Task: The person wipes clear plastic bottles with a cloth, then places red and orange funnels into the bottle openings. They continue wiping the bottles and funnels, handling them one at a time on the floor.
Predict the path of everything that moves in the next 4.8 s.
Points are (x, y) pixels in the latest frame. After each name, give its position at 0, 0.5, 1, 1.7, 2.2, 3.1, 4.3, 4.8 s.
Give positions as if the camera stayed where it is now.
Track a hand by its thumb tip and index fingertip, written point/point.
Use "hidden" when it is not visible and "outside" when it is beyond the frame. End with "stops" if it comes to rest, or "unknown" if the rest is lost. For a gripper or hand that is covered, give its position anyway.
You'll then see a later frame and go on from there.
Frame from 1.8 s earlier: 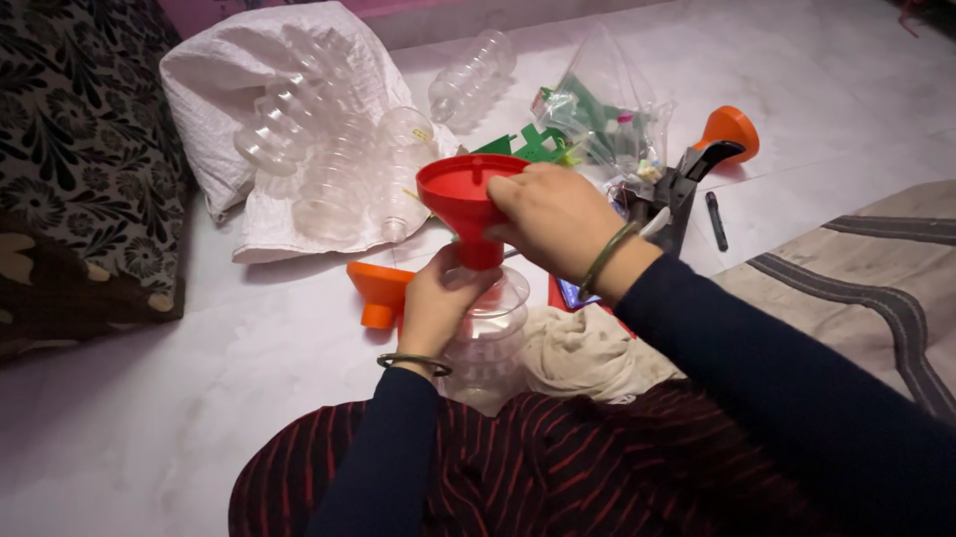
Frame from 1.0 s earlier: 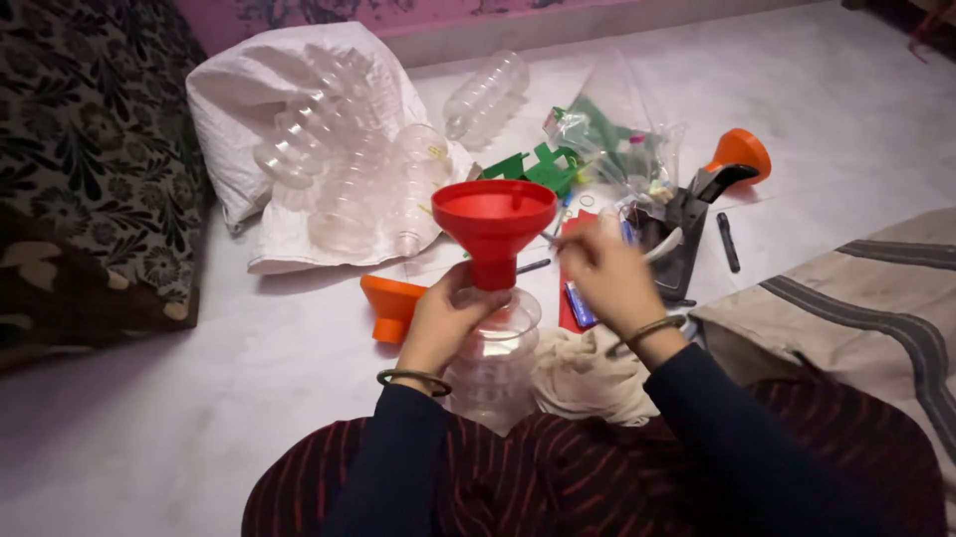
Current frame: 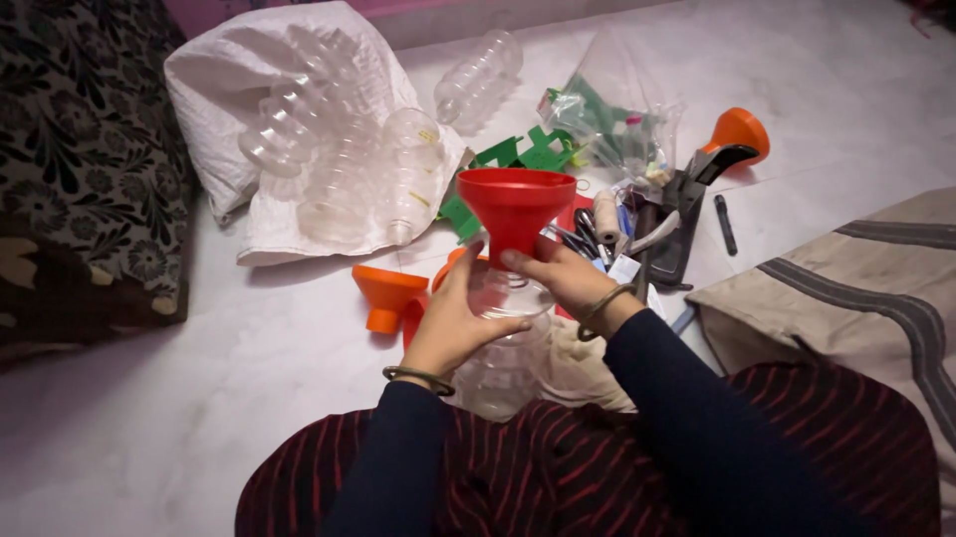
red plastic funnel: (515, 209) (528, 208) (529, 210) (534, 210) (534, 207) (536, 212) (534, 213) (412, 85)
clear ribbed plastic bottle: (502, 343) (507, 342) (509, 347) (509, 347) (509, 341) (512, 345) (509, 348) (421, 275)
left hand: (527, 323)/(476, 232) (531, 330)/(484, 228) (536, 325)/(487, 228) (534, 329)/(482, 232) (536, 318)/(480, 230) (536, 322)/(495, 263) (537, 324)/(493, 264) (449, 207)/(369, 162)
right hand: (510, 255)/(499, 247) (510, 261)/(505, 246) (503, 263)/(523, 237) (502, 267)/(512, 244) (507, 260)/(515, 236) (503, 261)/(516, 244) (501, 262)/(515, 245) (439, 202)/(449, 162)

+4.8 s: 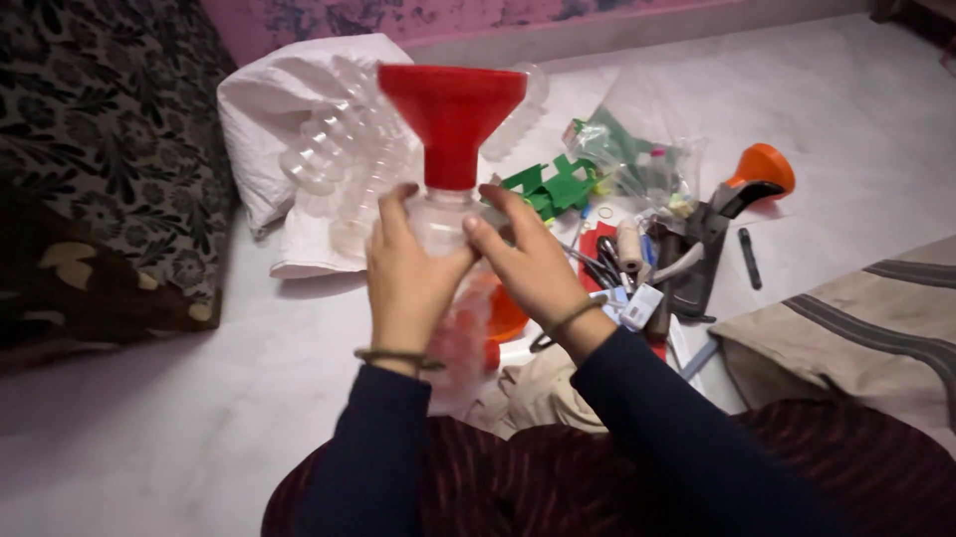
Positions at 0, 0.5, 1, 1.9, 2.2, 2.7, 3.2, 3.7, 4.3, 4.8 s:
red plastic funnel: (451, 116) (370, 220) (381, 234) (404, 239) stops
clear ribbed plastic bottle: (453, 291) (311, 359) (322, 369) (370, 351) stops
orange plastic funnel: (505, 313) (505, 313) (505, 313) (505, 313) (505, 313) (546, 291) (592, 340) (616, 355) (647, 341) (616, 354)
cream cloth: (545, 397) (545, 397) (545, 397) (545, 397) (573, 360) (584, 348) (735, 258) (741, 330) (784, 339) (766, 336)
left hand: (480, 229)/(409, 185) (373, 295)/(334, 268) (380, 280)/(365, 265) (534, 328)/(520, 303) (539, 332)/(522, 303) (522, 328)/(505, 296) (536, 316)/(545, 311) (561, 320)/(558, 302) (574, 299)/(567, 291) (542, 319)/(557, 278)
right hand: (471, 223)/(482, 187) (377, 293)/(366, 277) (397, 289)/(385, 274) (551, 350)/(544, 330) (565, 418)/(552, 360) (582, 374)/(572, 367) (595, 303)/(602, 265) (569, 339)/(570, 302) (592, 320)/(593, 300) (563, 321)/(555, 297)

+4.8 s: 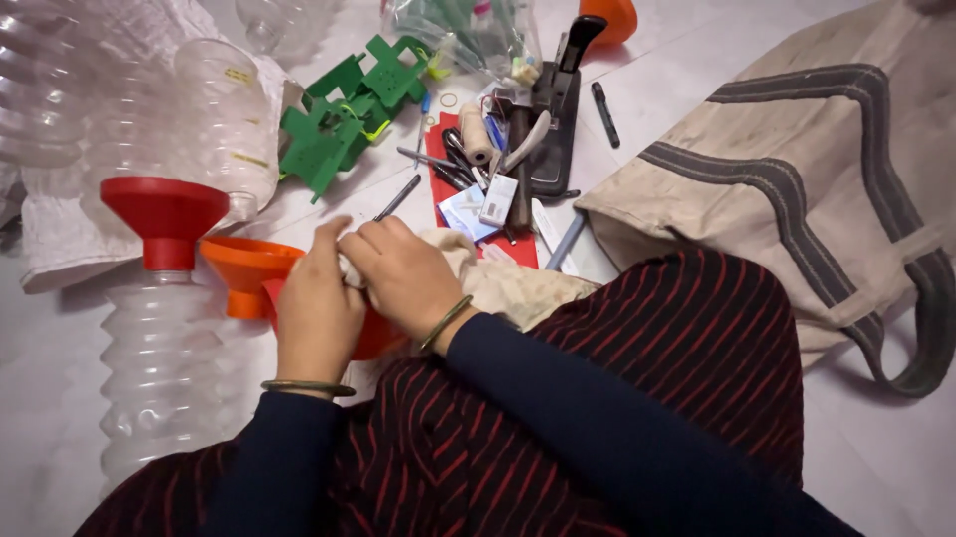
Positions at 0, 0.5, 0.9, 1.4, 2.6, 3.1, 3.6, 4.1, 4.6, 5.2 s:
orange plastic funnel: (373, 325) (373, 301) (365, 293) (352, 265) (382, 244) (357, 244) (313, 243) (375, 250) (379, 250) (361, 270)
cream cloth: (485, 280) (489, 291) (484, 290) (457, 296) (430, 312) (428, 302) (347, 309) (347, 331) (398, 310) (325, 274)
left hand: (344, 275)/(344, 221) (343, 262)/(322, 198) (330, 264)/(339, 229) (308, 262)/(314, 215) (335, 270)/(343, 229) (305, 267)/(306, 224) (255, 261)/(238, 221) (350, 265)/(342, 231) (335, 260)/(325, 229) (310, 222)/(309, 228)
right hand: (367, 270)/(345, 247) (387, 255)/(394, 226) (400, 262)/(395, 225) (387, 259)/(413, 235) (366, 286)/(371, 277) (350, 308)/(348, 293) (425, 231)/(414, 220) (419, 218)/(415, 198) (427, 205)/(427, 209) (380, 217)/(373, 209)

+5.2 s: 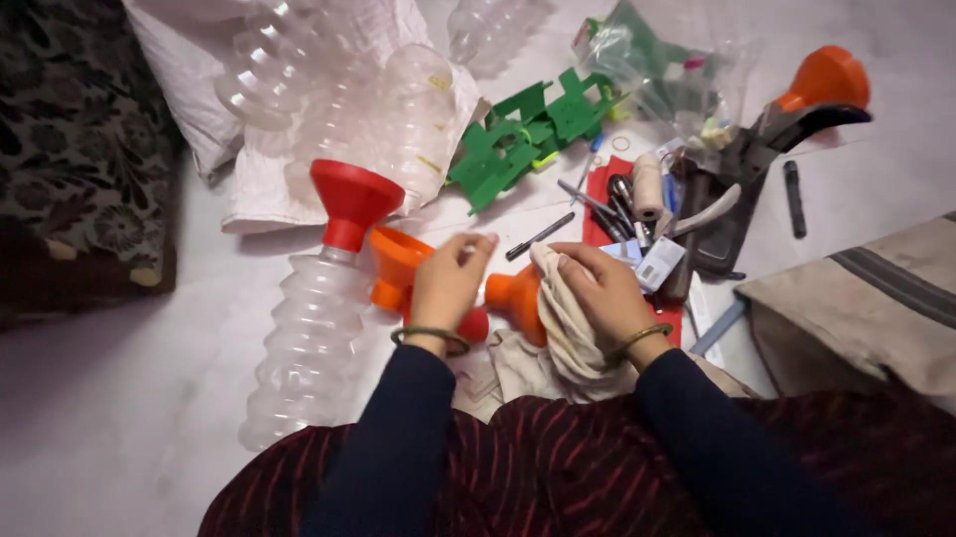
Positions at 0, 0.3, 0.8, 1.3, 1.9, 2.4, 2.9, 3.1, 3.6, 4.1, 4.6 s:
orange plastic funnel: (518, 298) (510, 278) (484, 263) (492, 255) (496, 262) (522, 295) (557, 293) (571, 292) stops
cream cloth: (568, 336) (558, 311) (536, 307) (552, 294) (560, 306) (578, 304) (574, 297) (601, 358) (591, 357) (570, 328) (527, 374)
clear bottle with yellow marks: (415, 122) (415, 122) (415, 122) (428, 107) (461, 94) (505, 193) (464, 220) (496, 230) (490, 214) (502, 217) (450, 243)
left hand: (492, 242)/(483, 244) (430, 193)/(420, 184) (424, 173)/(413, 172) (429, 176)/(419, 174) (487, 145)/(462, 122) (443, 219)/(449, 176) (471, 275)/(458, 223) (464, 276)/(446, 229) (442, 250)/(421, 240) (424, 231)/(418, 213) (454, 259)/(451, 252)
right hand: (564, 259)/(554, 247) (561, 246)/(548, 233) (537, 263)/(529, 223) (545, 257)/(535, 223) (558, 257)/(551, 226) (585, 259)/(594, 229) (499, 309)/(503, 242) (475, 340)/(480, 266) (460, 328)/(451, 263) (461, 319)/(455, 244) (464, 302)/(444, 190)

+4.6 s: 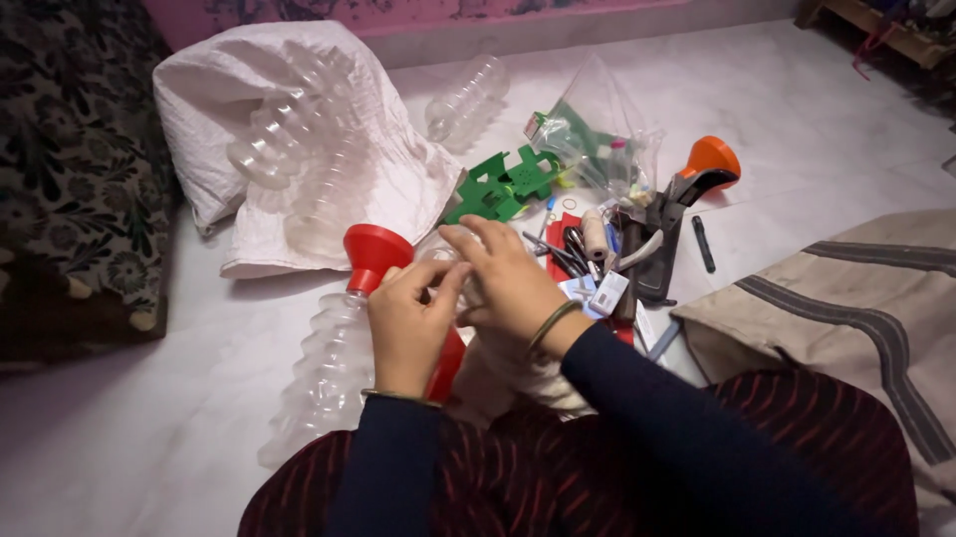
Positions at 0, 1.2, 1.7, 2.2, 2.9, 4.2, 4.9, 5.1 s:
orange plastic funnel: (541, 304) (541, 304) (541, 304) (541, 304) (541, 304) (541, 304) (535, 288) (559, 277)
cream cloth: (515, 361) (537, 310) (501, 330) (485, 277) (523, 328) (546, 336) (565, 348) (565, 348)
clear bottle with yellow marks: (456, 261) (489, 227) (515, 234) (509, 232) (508, 261) (488, 246) (489, 242) (485, 253)
left hand: (463, 268)/(458, 266) (414, 262)/(447, 258) (445, 258)/(463, 282) (451, 271)/(458, 286) (454, 269)/(438, 306) (493, 270)/(477, 273) (501, 273)/(490, 268) (500, 275)/(491, 270)
right hand: (462, 311)/(450, 224) (464, 316)/(455, 265) (484, 270)/(466, 232) (475, 254)/(480, 229) (472, 226)/(462, 212) (547, 304)/(552, 303) (546, 285)/(537, 276) (569, 268)/(568, 261)

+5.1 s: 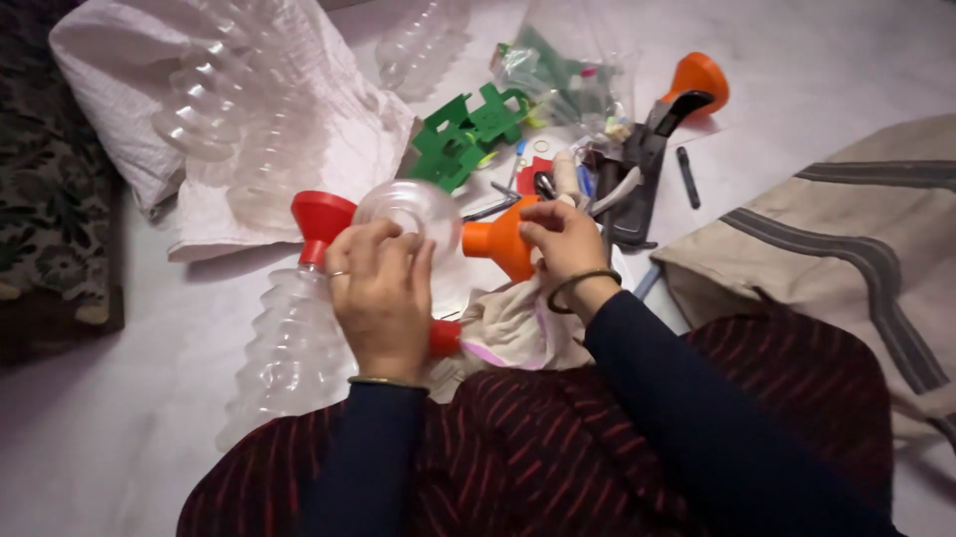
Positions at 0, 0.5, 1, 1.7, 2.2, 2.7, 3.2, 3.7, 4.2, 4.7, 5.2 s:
orange plastic funnel: (505, 239) (514, 129) (391, 176) (401, 181) (450, 116) (461, 105) (447, 116) (436, 127) (448, 133) (440, 140) (436, 136)
clear bottle with yellow marks: (408, 224) (438, 259) (434, 267) (452, 273) (461, 253) (466, 242) (464, 251) (458, 264) stops
left hand: (430, 246)/(418, 242) (446, 261)/(429, 251) (442, 256)/(370, 205) (453, 252)/(399, 211) (456, 206)/(427, 185) (455, 204)/(431, 181) (470, 237)/(436, 190) (463, 235)/(429, 188) (457, 246)/(424, 186) (458, 241)/(423, 188) (460, 234)/(420, 188)
right hand: (523, 224)/(524, 215) (567, 151)/(559, 125) (501, 187)/(479, 173) (485, 216)/(473, 196) (497, 193)/(478, 135) (488, 207)/(486, 167) (455, 213)/(462, 150) (452, 219)/(462, 169) (435, 216)/(466, 168) (449, 225)/(466, 177) (454, 218)/(461, 174)

